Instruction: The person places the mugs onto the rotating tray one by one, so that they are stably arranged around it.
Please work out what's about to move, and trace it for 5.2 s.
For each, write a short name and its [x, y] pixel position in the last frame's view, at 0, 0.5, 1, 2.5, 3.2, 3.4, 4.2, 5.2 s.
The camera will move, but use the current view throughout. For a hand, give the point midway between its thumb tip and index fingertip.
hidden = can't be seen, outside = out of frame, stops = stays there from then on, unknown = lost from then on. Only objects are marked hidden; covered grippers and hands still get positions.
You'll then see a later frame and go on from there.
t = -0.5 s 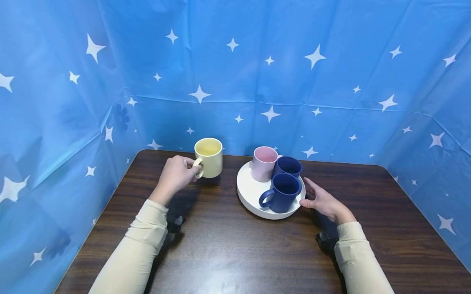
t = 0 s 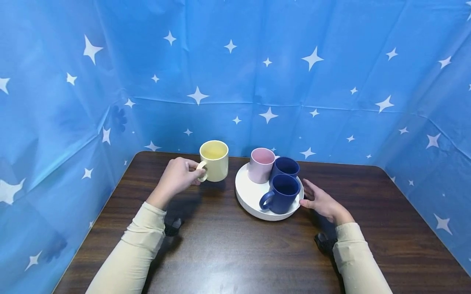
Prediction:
yellow mug: [214, 161] [224, 164] [233, 170] [252, 180] [261, 186] [263, 187] [269, 191] [269, 193]
left hand: [202, 170] [209, 173] [216, 179] [231, 184] [238, 188] [240, 189] [246, 191] [246, 190]

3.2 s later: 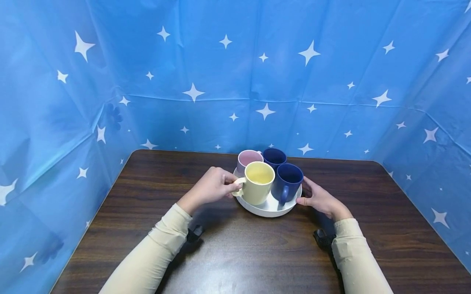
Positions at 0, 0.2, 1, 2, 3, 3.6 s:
yellow mug: [258, 183] [260, 184] [266, 188] stops

